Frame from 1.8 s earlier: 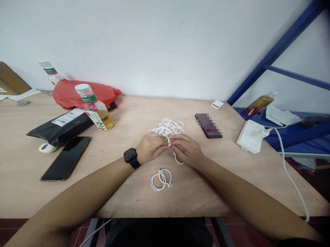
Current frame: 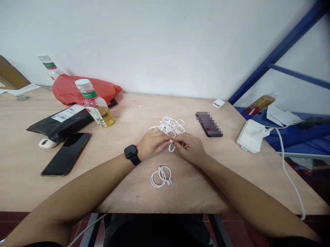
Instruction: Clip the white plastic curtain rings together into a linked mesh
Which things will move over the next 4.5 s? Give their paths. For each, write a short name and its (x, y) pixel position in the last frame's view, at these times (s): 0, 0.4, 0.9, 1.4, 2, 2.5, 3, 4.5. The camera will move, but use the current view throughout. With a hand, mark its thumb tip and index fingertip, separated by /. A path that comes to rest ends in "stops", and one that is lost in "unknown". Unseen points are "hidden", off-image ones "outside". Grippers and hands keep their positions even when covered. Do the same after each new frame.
white plastic curtain ring: (172, 146) (171, 143) (172, 143) (165, 142) hidden hidden hidden hidden
white plastic curtain ring: (164, 174) (164, 174) (164, 174) (165, 173) (164, 151) (166, 142) (168, 144) (165, 145)
white plastic curtain ring: (159, 178) (159, 178) (159, 178) (159, 178) (159, 178) (159, 178) (159, 178) (164, 162)
white plastic curtain ring: (157, 180) (157, 180) (157, 180) (157, 180) (157, 180) (157, 180) (157, 180) (154, 168)
left hand: (171, 143)/(174, 139) (171, 144)/(171, 142) (172, 144)/(170, 142) (166, 136)/(166, 132) (167, 138)/(169, 136) (172, 144)/(171, 139) (170, 142)/(173, 139) (166, 135)/(167, 132)
right hand: (175, 141)/(172, 142) (174, 142)/(171, 143) (174, 142)/(173, 143) (166, 169)/(160, 164) (170, 149)/(169, 150) (172, 141)/(170, 140) (172, 140)/(170, 139) (163, 171)/(158, 167)

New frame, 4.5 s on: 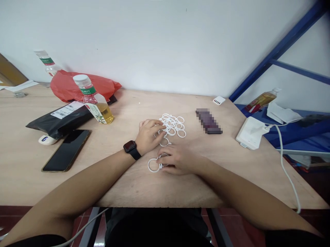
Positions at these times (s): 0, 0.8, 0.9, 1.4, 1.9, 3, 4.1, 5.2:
white plastic curtain ring: (163, 159) (167, 142) (168, 141) (167, 142) hidden hidden hidden hidden
white plastic curtain ring: (154, 165) (159, 158) (159, 158) (159, 158) (160, 155) (168, 143) (166, 145) hidden
left hand: (165, 132)/(166, 129) (170, 142)/(171, 138) (171, 142)/(171, 137) (171, 140)/(169, 138) (169, 163)/(167, 152) (169, 140)/(171, 138) (167, 151)/(162, 122) (163, 134)/(163, 128)
right hand: (162, 168)/(158, 163) (172, 141)/(171, 140) (173, 140)/(170, 139) (173, 139)/(169, 140) (180, 129)/(180, 127) (172, 139)/(171, 140) (169, 148)/(170, 122) (174, 134)/(172, 130)

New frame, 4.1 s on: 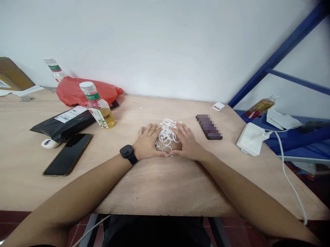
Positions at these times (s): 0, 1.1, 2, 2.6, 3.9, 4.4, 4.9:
white plastic curtain ring: hidden hidden (168, 147) (167, 147) (166, 153) (170, 160) (170, 160)
white plastic curtain ring: hidden hidden hidden hidden (184, 134) (180, 142) (169, 146)
left hand: (167, 156)/(162, 127) (164, 139)/(164, 133) (167, 144)/(170, 144) (165, 146)/(170, 146) (164, 146)/(166, 144) (170, 153)/(170, 149) (166, 143)/(171, 142)
right hand: (169, 153)/(170, 127) (175, 139)/(173, 135) (170, 151)/(170, 150) (169, 148)/(171, 150) (182, 136)/(180, 130) (176, 139)/(178, 140) (170, 143)/(167, 143)

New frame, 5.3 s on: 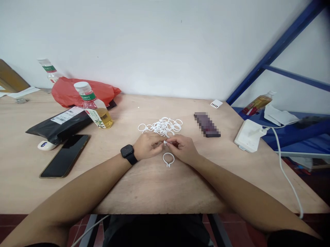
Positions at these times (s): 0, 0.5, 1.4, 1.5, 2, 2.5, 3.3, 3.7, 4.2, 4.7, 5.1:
white plastic curtain ring: (166, 143) (165, 143) (165, 143) (165, 143) (167, 148) (166, 150) (172, 157) stops
white plastic curtain ring: hidden hidden hidden hidden hidden (155, 134) (168, 143) (166, 143) (168, 146) (170, 145) (171, 149)
left hand: (163, 143)/(168, 141) (163, 145)/(168, 142) (160, 143)/(169, 142) (160, 142)/(169, 142) (155, 137)/(156, 134) (155, 137)/(155, 137) (163, 142)/(166, 142) (167, 145)/(167, 142) (170, 148)/(167, 146) (166, 145)/(168, 143) (152, 138)/(150, 136)
right hand: (168, 143)/(166, 144) (167, 144)/(167, 146) (168, 144)/(165, 147) (168, 144)/(165, 148) (168, 151)/(164, 153) (166, 151)/(164, 150) (172, 145)/(167, 141) (172, 145)/(167, 142) (174, 147)/(170, 149) (177, 145)/(172, 147) (176, 146)/(173, 149)

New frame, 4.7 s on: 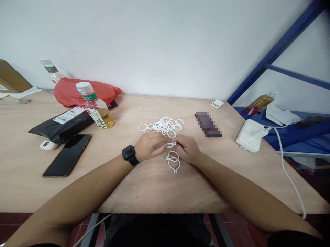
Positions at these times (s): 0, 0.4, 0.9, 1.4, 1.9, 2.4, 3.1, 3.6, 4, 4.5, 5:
white plastic curtain ring: (171, 145) (172, 149) (170, 151) (170, 151) (170, 151) (170, 151) (170, 151) (162, 163) stops
white plastic curtain ring: hidden (152, 130) (167, 133) (171, 143) (173, 146) (171, 147) (171, 143) (168, 153) stops
white plastic curtain ring: hidden hidden hidden (171, 134) (171, 134) (171, 134) (171, 134) (171, 134) (168, 138) (167, 141) (166, 142)
left hand: (166, 144)/(169, 142) (153, 137)/(151, 136) (163, 138)/(164, 137) (170, 146)/(170, 144) (173, 150)/(172, 147) (171, 149)/(170, 149) (167, 148)/(172, 146) (172, 158)/(171, 156) (164, 137)/(164, 137) (163, 138)/(168, 135) (164, 141)/(167, 141)
right hand: (178, 144)/(173, 146) (177, 146)/(174, 149) (172, 144)/(169, 137) (174, 146)/(173, 145) (177, 148)/(174, 149) (177, 149)/(174, 151) (174, 136)/(170, 133) (175, 136)/(173, 136) (172, 143)/(169, 143) (171, 145)/(167, 146) (169, 146)/(167, 144)

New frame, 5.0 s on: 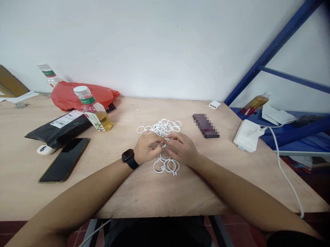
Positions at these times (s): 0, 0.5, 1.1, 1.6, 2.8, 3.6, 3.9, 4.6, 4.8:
white plastic curtain ring: hidden (170, 137) (170, 137) (170, 137) (167, 139) (166, 145) (165, 146) (160, 147) (160, 147)
left hand: (162, 143)/(166, 143) (163, 146)/(168, 146) (162, 145)/(168, 145) (159, 144)/(167, 144) (163, 141)/(169, 136) (163, 142)/(168, 140) (162, 144)/(166, 144) (156, 143)/(164, 143) (158, 141)/(166, 138)
right hand: (168, 147)/(166, 146) (169, 145)/(169, 146) (167, 147)/(168, 150) (169, 143)/(168, 144) (174, 137)/(171, 139) (169, 141)/(164, 139) (169, 143)/(163, 141) (176, 134)/(174, 131) (177, 133)/(176, 128)

